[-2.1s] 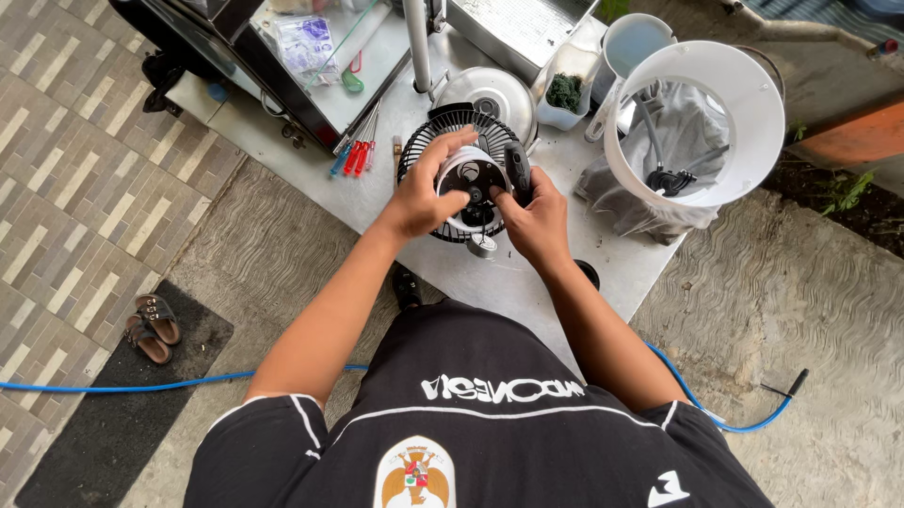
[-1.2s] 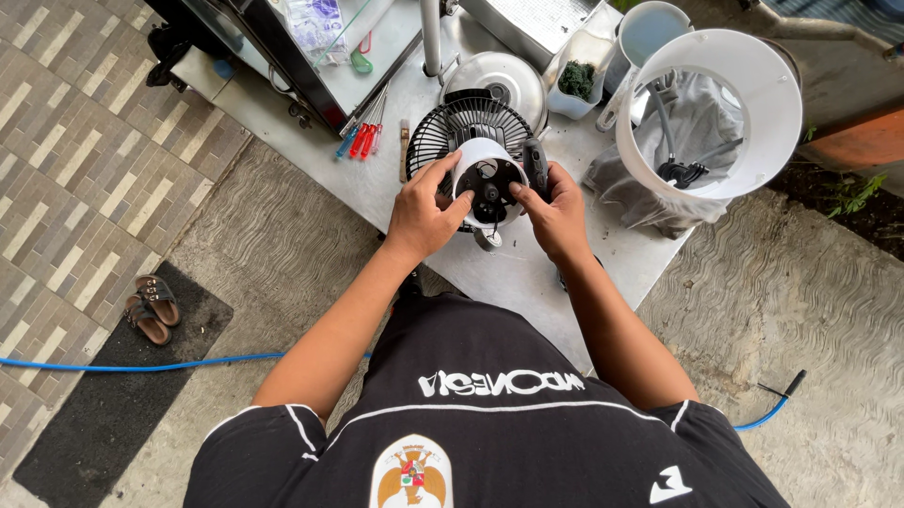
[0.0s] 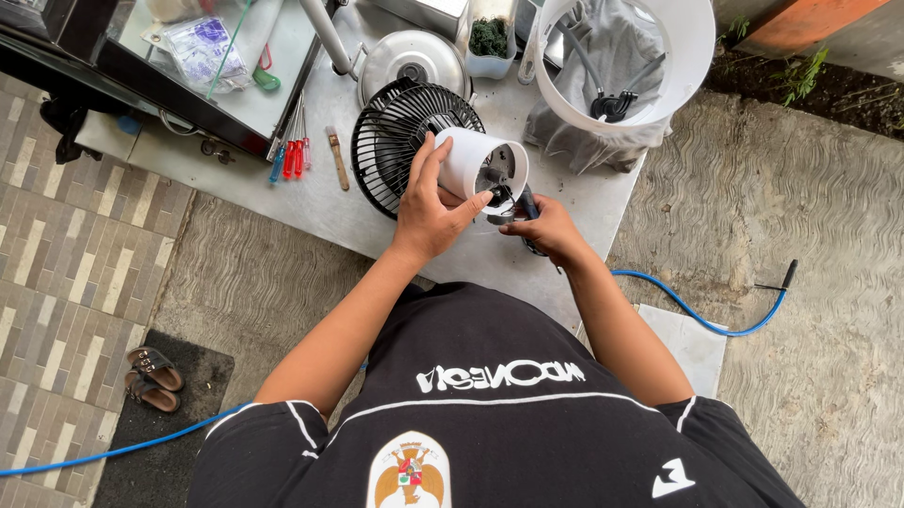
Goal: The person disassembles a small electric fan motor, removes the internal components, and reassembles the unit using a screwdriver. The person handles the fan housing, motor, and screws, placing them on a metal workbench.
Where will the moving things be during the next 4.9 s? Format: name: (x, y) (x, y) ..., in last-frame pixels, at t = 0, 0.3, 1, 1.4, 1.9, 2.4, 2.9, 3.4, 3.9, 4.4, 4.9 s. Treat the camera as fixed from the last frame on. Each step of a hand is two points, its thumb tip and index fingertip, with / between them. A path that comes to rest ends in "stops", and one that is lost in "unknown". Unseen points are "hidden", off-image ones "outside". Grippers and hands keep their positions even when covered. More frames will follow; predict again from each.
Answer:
small fan with black grille and white housing: (445, 155) (441, 151) (426, 156) (412, 156) (404, 150) (404, 149) (407, 152) (411, 150) (410, 150) (410, 151) (418, 155)
gray-handled screwdriver: (531, 214) (538, 205) (557, 162) (496, 157) (467, 168) (468, 166) (492, 155) (498, 160) (465, 168) (473, 168) (523, 173)
small round silver motor: (501, 219) (511, 210) (505, 158) (453, 155) (426, 151) (429, 143) (454, 138) (475, 175) (436, 185) (446, 186) (486, 197)
round black perforated mounting plate: (497, 175) (485, 166) (452, 166) (432, 168) (429, 174) (427, 169) (432, 164) (435, 159) (432, 156) (434, 159) (443, 164)
left hand: (490, 195)/(446, 138) (473, 188)/(434, 134) (433, 185)/(407, 131) (412, 183)/(391, 131) (416, 183)/(393, 130) (413, 179)/(391, 126) (404, 171)/(392, 129) (402, 170)/(389, 127) (403, 170)/(391, 129) (403, 171)/(391, 130) (413, 173)/(399, 129)
right hand: (503, 230)/(510, 212) (522, 213)/(523, 210) (511, 184)/(523, 154) (460, 179)/(469, 150) (448, 169)/(442, 148) (450, 171)/(448, 150) (459, 160)/(476, 137) (463, 178)/(486, 169) (432, 187)/(478, 183) (443, 198)/(454, 166) (495, 196)/(501, 179)

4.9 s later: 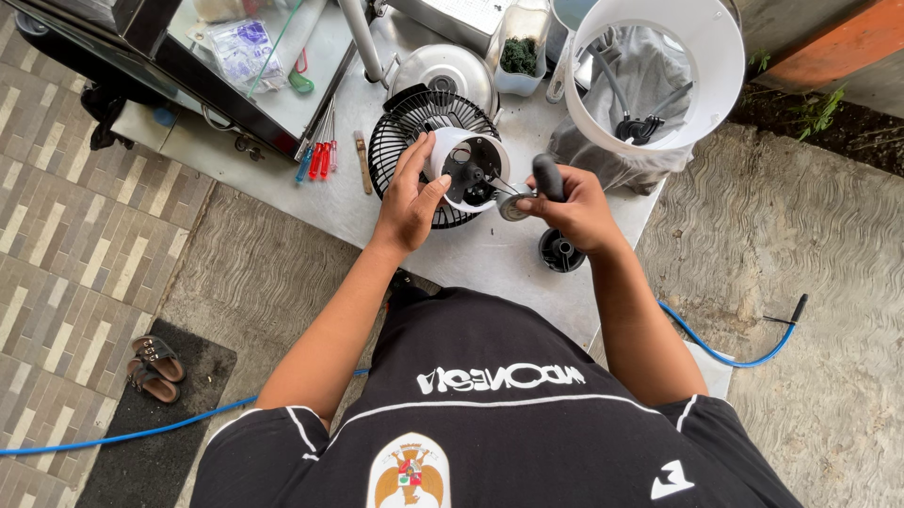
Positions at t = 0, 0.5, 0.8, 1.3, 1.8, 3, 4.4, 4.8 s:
gray-handled screwdriver: (551, 183) (581, 181) (576, 181) (573, 182) (533, 193) (560, 156) (568, 172) (559, 174)
small round silver motor: (514, 206) (545, 202) (544, 205) (541, 203) (508, 213) (516, 212) stops
left hand: (443, 178)/(430, 135) (439, 177)/(426, 136) (436, 176)/(423, 135) (431, 176)/(421, 136) (431, 179)/(424, 136) (428, 173)/(432, 134) (493, 202)/(459, 136) (489, 201)/(464, 139)
right hand: (522, 206)/(529, 189) (549, 197)/(557, 186) (546, 198)/(553, 187) (542, 196)/(550, 185) (509, 213)/(515, 201) (569, 152)/(547, 147) (554, 174)/(556, 157) (534, 175)/(549, 162)

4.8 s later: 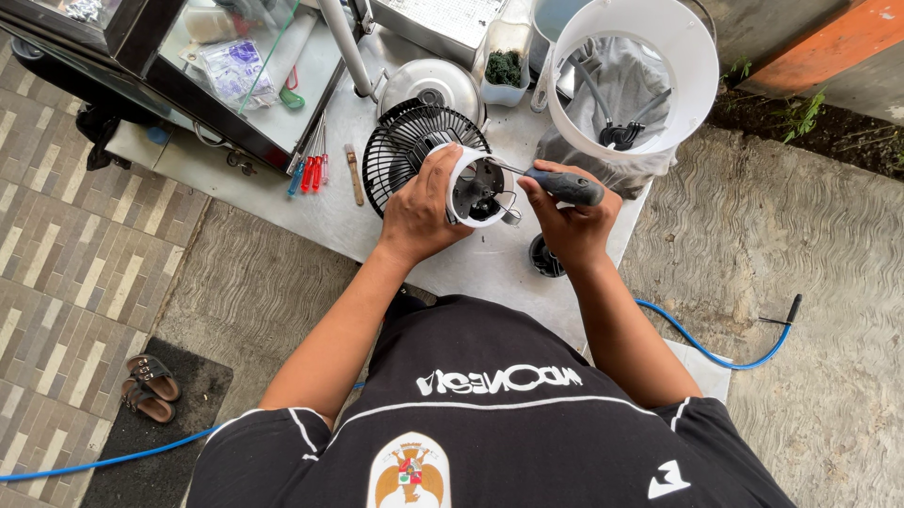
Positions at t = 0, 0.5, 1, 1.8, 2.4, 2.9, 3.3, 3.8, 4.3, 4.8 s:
gray-handled screwdriver: (548, 179) (541, 176) (545, 169) (542, 168) (545, 167) (542, 161) (541, 166) (550, 167) (555, 179) (596, 182)
round black perforated mounting plate: (477, 189) (475, 188) (471, 186) (468, 185) (467, 184) (464, 180) (465, 181) (466, 181) (468, 183) (496, 201)
left hand: (481, 208)/(455, 147) (482, 212)/(453, 147) (480, 207)/(448, 147) (473, 206)/(442, 146) (474, 206)/(441, 146) (469, 204)/(436, 142) (469, 203)/(436, 142) (472, 204)/(437, 143) (478, 206)/(439, 143) (502, 228)/(472, 162)
right hand: (524, 180)/(537, 167) (516, 182)/(532, 153) (527, 178)/(547, 153) (530, 177)/(566, 139) (519, 169)/(563, 132) (526, 170)/(563, 131) (515, 175)/(564, 119) (526, 168)/(565, 129) (531, 182)/(556, 148) (592, 179)/(606, 160)

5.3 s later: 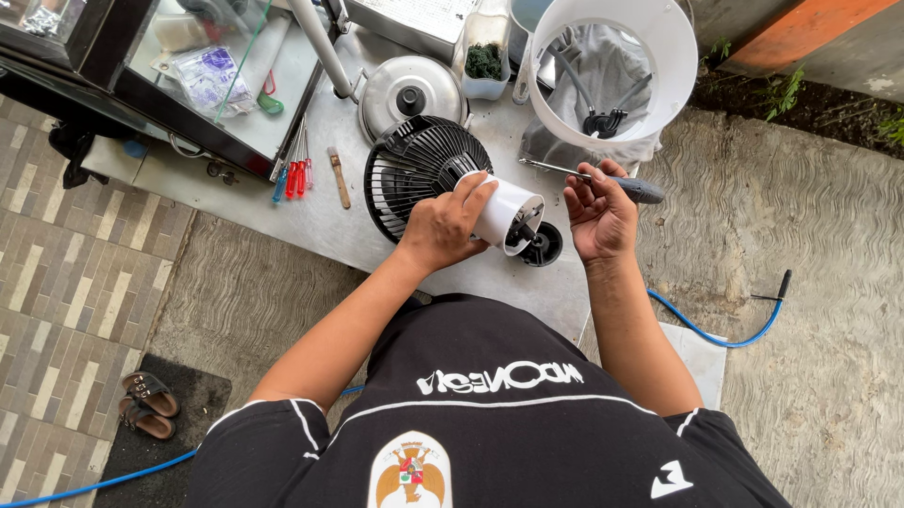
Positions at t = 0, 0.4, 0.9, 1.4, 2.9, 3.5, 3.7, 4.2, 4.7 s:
small fan with black grille and white housing: (452, 189) (455, 191) (455, 193) (455, 193) (469, 189) (461, 192) (461, 195) (492, 201) (492, 201)
gray-handled screwdriver: (596, 179) (593, 184) (581, 185) (607, 204) (597, 208) stops
round black perforated mounting plate: (525, 226) (529, 228) (529, 236) (529, 236) (529, 236) (562, 239) (590, 249) (579, 265) (583, 262)
left hand: (489, 241)/(488, 181) (508, 246)/(488, 174) (495, 193)/(501, 183) (567, 205)/(569, 194) (508, 285)/(546, 196) (511, 261)/(537, 196) (511, 267)/(539, 195) (501, 288)/(509, 278) (519, 276)/(498, 231)
right hand: (600, 174)/(608, 162) (594, 178)/(601, 166) (584, 175)/(586, 165) (575, 204)/(575, 199) (566, 216)/(571, 208) (577, 242)/(585, 226) (602, 247)/(600, 239) (593, 262)/(594, 260) (597, 257)/(597, 254)

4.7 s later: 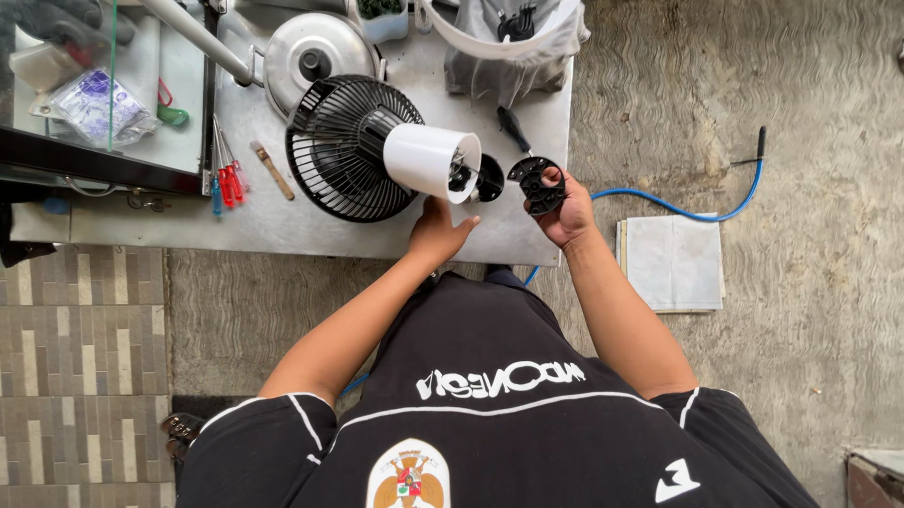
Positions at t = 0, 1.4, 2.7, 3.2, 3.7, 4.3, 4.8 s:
small round silver motor: hidden (483, 181) (528, 152) (526, 152) (520, 146) (528, 145) (530, 145)
round black perforated mounting plate: (537, 185) (499, 168) (554, 146) (547, 152) (547, 147) (565, 135) (560, 135)
left hand: (477, 219)/(443, 179) (510, 194)/(470, 167) (541, 176)/(531, 146) (538, 179)/(529, 130) (532, 166)/(524, 127) (540, 171)/(529, 128) (541, 171)/(529, 124)
right hand: (549, 174)/(547, 172) (509, 156)/(506, 153) (563, 146)/(561, 126) (563, 148)/(559, 138) (568, 145)/(564, 137) (581, 133)/(578, 126) (574, 142)/(573, 133)

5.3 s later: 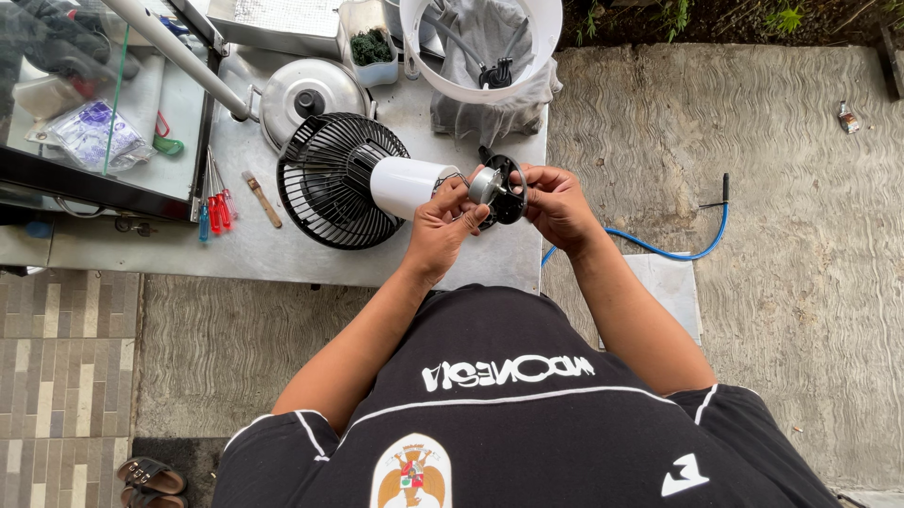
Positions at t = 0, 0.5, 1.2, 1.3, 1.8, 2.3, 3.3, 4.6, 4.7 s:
small round silver motor: (484, 185) (489, 184) (493, 188) (492, 189) (496, 190) (494, 191) (494, 192) stops
left hand: (488, 212)/(486, 175) (486, 210)/(483, 175) (494, 214)/(492, 186) (494, 216)/(492, 187) (498, 216)/(494, 188) (495, 216)/(495, 188) (494, 215)/(495, 192) (469, 195)/(465, 172) (474, 194)/(475, 166)
right hand: (524, 190)/(518, 179) (512, 194)/(505, 188) (514, 191)/(508, 180) (513, 191)/(507, 182) (511, 195)/(508, 181) (511, 194)/(506, 181) (540, 181)/(513, 180) (508, 198)/(504, 182) (505, 196)/(501, 179)

